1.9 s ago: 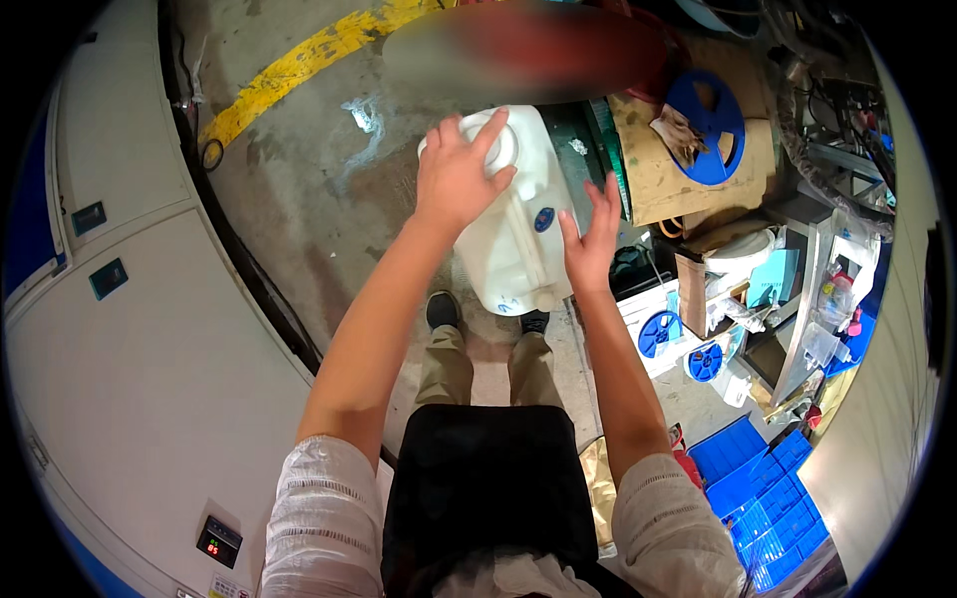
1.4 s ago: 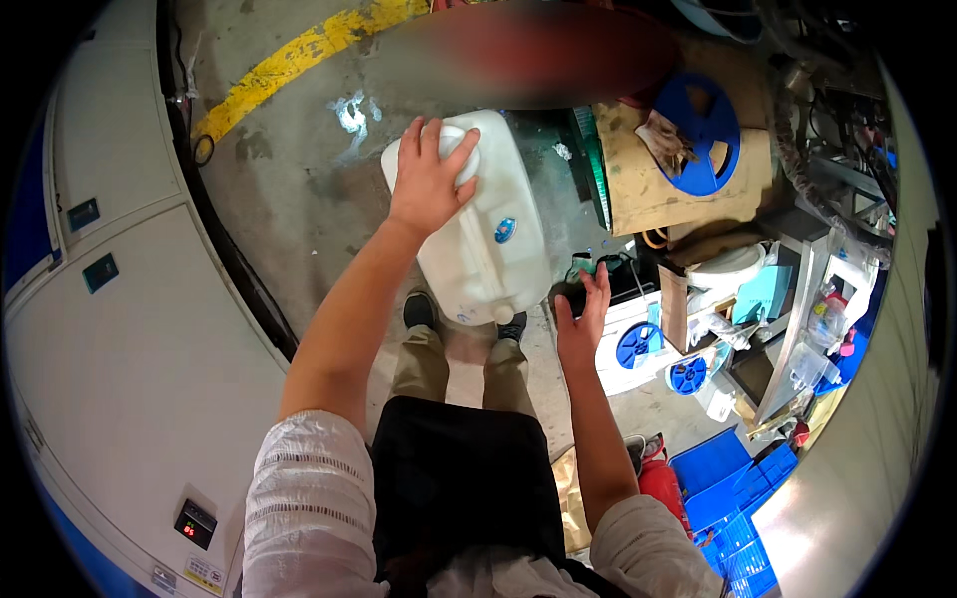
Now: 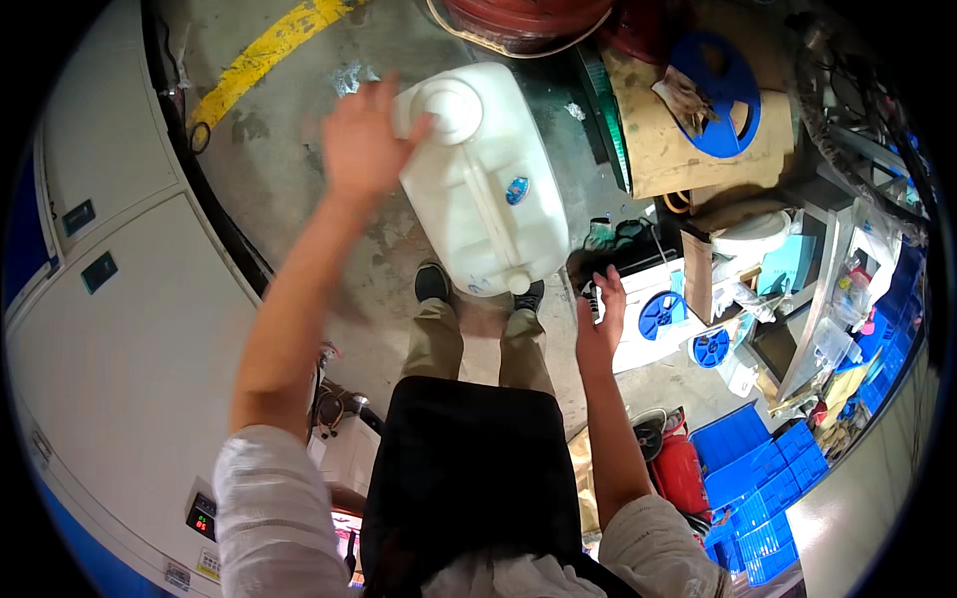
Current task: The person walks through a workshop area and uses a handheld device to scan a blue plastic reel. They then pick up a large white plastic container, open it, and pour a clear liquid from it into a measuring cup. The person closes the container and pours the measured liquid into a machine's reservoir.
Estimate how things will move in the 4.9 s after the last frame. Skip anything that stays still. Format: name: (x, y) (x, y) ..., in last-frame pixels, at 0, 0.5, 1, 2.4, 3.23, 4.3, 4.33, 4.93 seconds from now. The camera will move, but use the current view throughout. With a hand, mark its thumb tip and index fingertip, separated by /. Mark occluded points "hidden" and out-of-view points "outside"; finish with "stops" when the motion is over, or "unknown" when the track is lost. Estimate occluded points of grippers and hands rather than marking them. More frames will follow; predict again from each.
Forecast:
large white plastic jerrycan: (481, 179) (484, 184) (476, 187) (435, 265) (489, 307) (449, 276) (457, 272) (457, 246)
left hand: (419, 126)/(394, 75) (449, 119)/(498, 101) (439, 126)/(486, 114) (374, 316)/(394, 288) (397, 442)/(386, 424) (385, 455)/(377, 436) (385, 453)/(377, 435) (387, 422)/(379, 408)
right hand: (583, 301)/(596, 276) (462, 200)/(480, 196) (465, 201)/(476, 204) (455, 288)/(454, 283) (487, 393)/(484, 374) (444, 351)/(446, 333) (455, 356)/(454, 337) (457, 278)/(460, 264)

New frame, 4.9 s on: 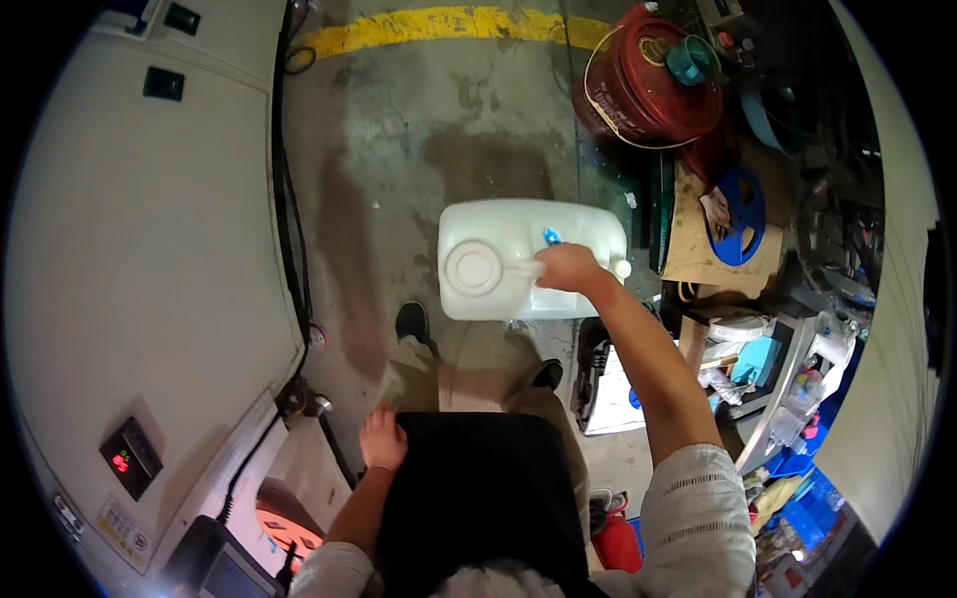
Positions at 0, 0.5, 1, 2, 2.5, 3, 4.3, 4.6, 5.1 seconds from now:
clear plastic measuring cup: hidden hidden hidden (777, 418) (776, 427) (623, 492) (384, 453) (381, 416) (370, 410)
left hand: (386, 415)/(383, 396) (403, 426)/(402, 407) (464, 461)/(459, 443) (506, 523)/(498, 513) (620, 524)/(622, 514) (612, 500)/(607, 493) (409, 474)/(412, 478) (404, 450)/(405, 450) (389, 443)/(389, 446)
right hand: (540, 279)/(541, 270) (550, 267)/(549, 247) (645, 459)/(656, 444) (711, 462)/(709, 458) (757, 429)/(752, 431) (611, 505)/(610, 499) (463, 261)/(482, 208) (498, 281)/(462, 274) (487, 279)/(458, 248)

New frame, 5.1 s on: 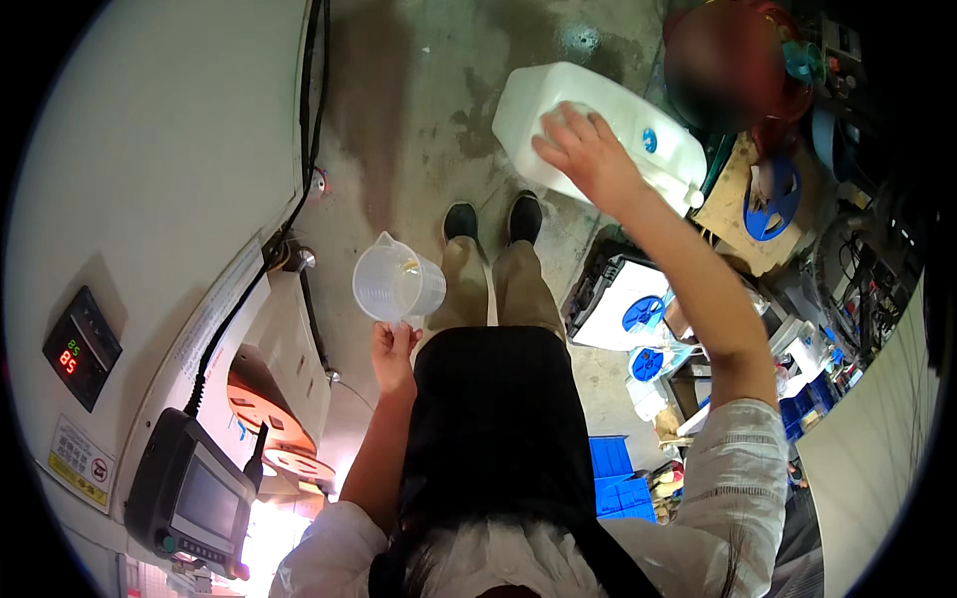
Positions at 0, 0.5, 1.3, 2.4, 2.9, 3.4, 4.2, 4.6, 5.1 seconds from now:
white screw cap: (562, 132) (565, 130) (631, 180) hidden hidden hidden hidden hidden hidden
white inner plug lid: hidden hidden (568, 132) (568, 132) (570, 133) (679, 242) (645, 279) hidden hidden
clear plastic measuring cup: (396, 281) (388, 288) (430, 299) (506, 267) (474, 274) (488, 273) (491, 255) (456, 141) (519, 11)
left hand: (403, 323)/(401, 326) (395, 328)/(394, 331) (418, 334)/(416, 337) (477, 308)/(474, 305) (460, 313)/(456, 315) (462, 311)/(459, 314) (455, 292)/(455, 292) (418, 194)/(414, 193) (467, 59)/(462, 52)
right hand: (563, 161)/(547, 119) (562, 154)/(551, 106) (610, 184)/(622, 153) (624, 245)/(648, 237) (587, 170)/(587, 171) (662, 264)/(666, 264) (616, 281)/(628, 277) (617, 188)/(635, 167) (597, 207)/(607, 195)

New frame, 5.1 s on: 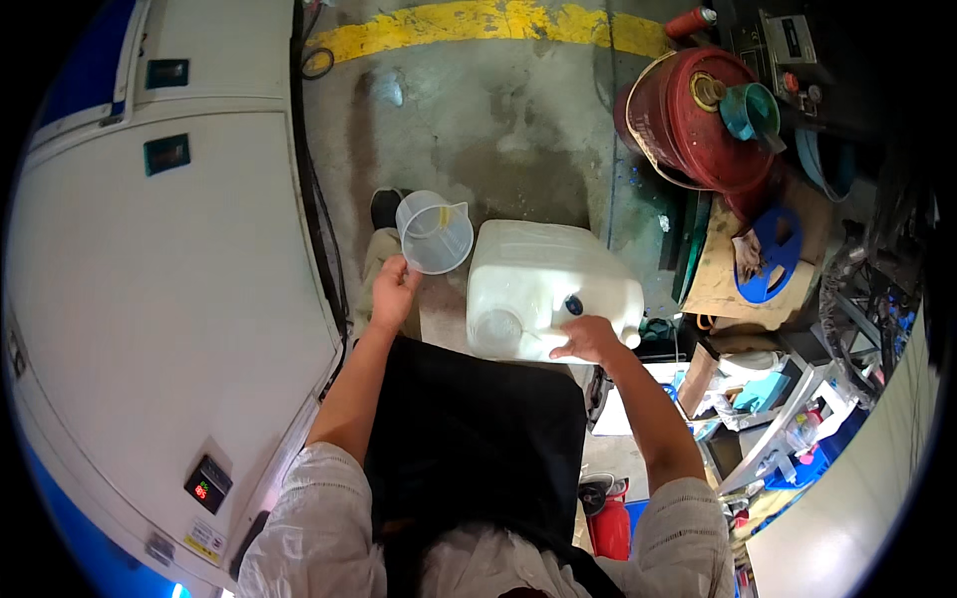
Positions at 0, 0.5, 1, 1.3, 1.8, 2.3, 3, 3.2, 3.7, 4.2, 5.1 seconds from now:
large white plastic jerrycan: (550, 292) (539, 283) (507, 262) (493, 264) (500, 262) (511, 243) (535, 211) (538, 197) (547, 177) (550, 168) (554, 166)
clear plastic measuring cup: (434, 232) (431, 209) (410, 202) (415, 204) (474, 173) (494, 130) (523, 93) (537, 84) (550, 67) (556, 62) (554, 56)
left hand: (417, 269)/(414, 261) (410, 241)/(411, 227) (399, 237)/(397, 225) (406, 237)/(405, 226) (452, 208)/(453, 198) (458, 154)/(460, 144) (483, 96)/(496, 93) (494, 88)/(508, 86) (512, 62)/(523, 63) (522, 49)/(526, 55) (522, 44)/(526, 52)
right hand: (552, 358)/(567, 338) (545, 371)/(564, 357) (511, 350)/(534, 340) (491, 345)/(513, 341) (504, 336)/(523, 331) (540, 281)/(554, 266) (566, 221)/(575, 210) (577, 201)/(582, 190) (588, 159)/(590, 145) (593, 138)/(594, 132) (599, 127)/(598, 126)

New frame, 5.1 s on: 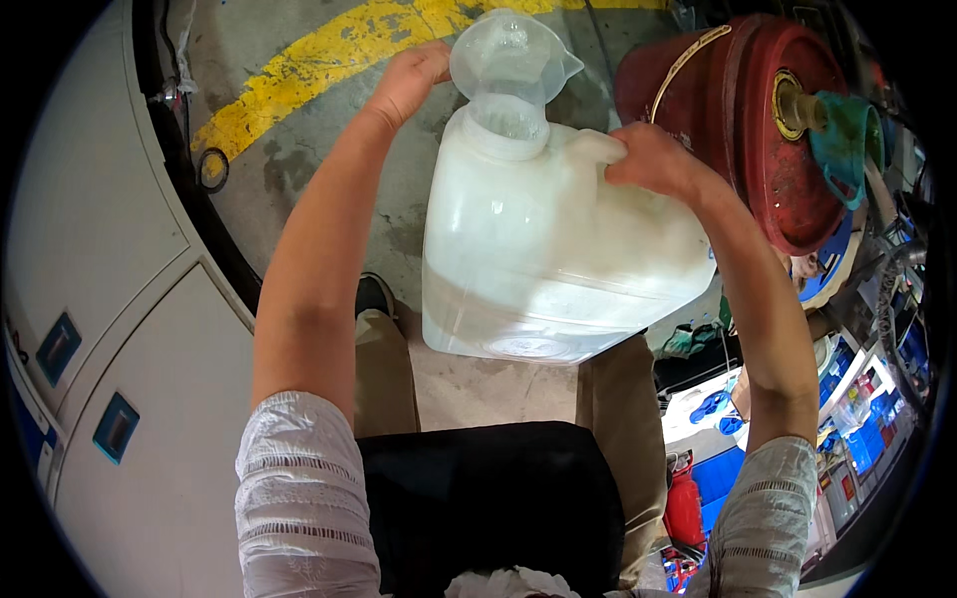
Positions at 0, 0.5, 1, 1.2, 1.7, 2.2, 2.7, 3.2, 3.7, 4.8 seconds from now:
large white plastic jerrycan: (556, 239) (557, 239) (556, 255) (554, 274) (546, 342) (530, 379) (518, 392) (573, 382) (583, 376) hidden
clear plastic measuring cup: (510, 60) (508, 61) (507, 76) (500, 102) (449, 179) (324, 307) (332, 397) (380, 415) (362, 461) hidden
left hand: (449, 57)/(461, 67) (455, 58)/(455, 74) (445, 78)/(455, 90) (441, 105)/(449, 117) (384, 210)/(399, 213) (294, 353)/(311, 343) (309, 446)/(320, 417) (351, 465)/(366, 448) (353, 509)/(380, 500) unknown
right hand: (616, 175)/(611, 162) (612, 174)/(605, 160) (612, 203)/(606, 176) (606, 249)/(607, 210) (589, 358)/(599, 342) (558, 434)/(571, 417) (521, 475)/(533, 458) (572, 454)/(588, 431) (610, 440)/(635, 409) unknown

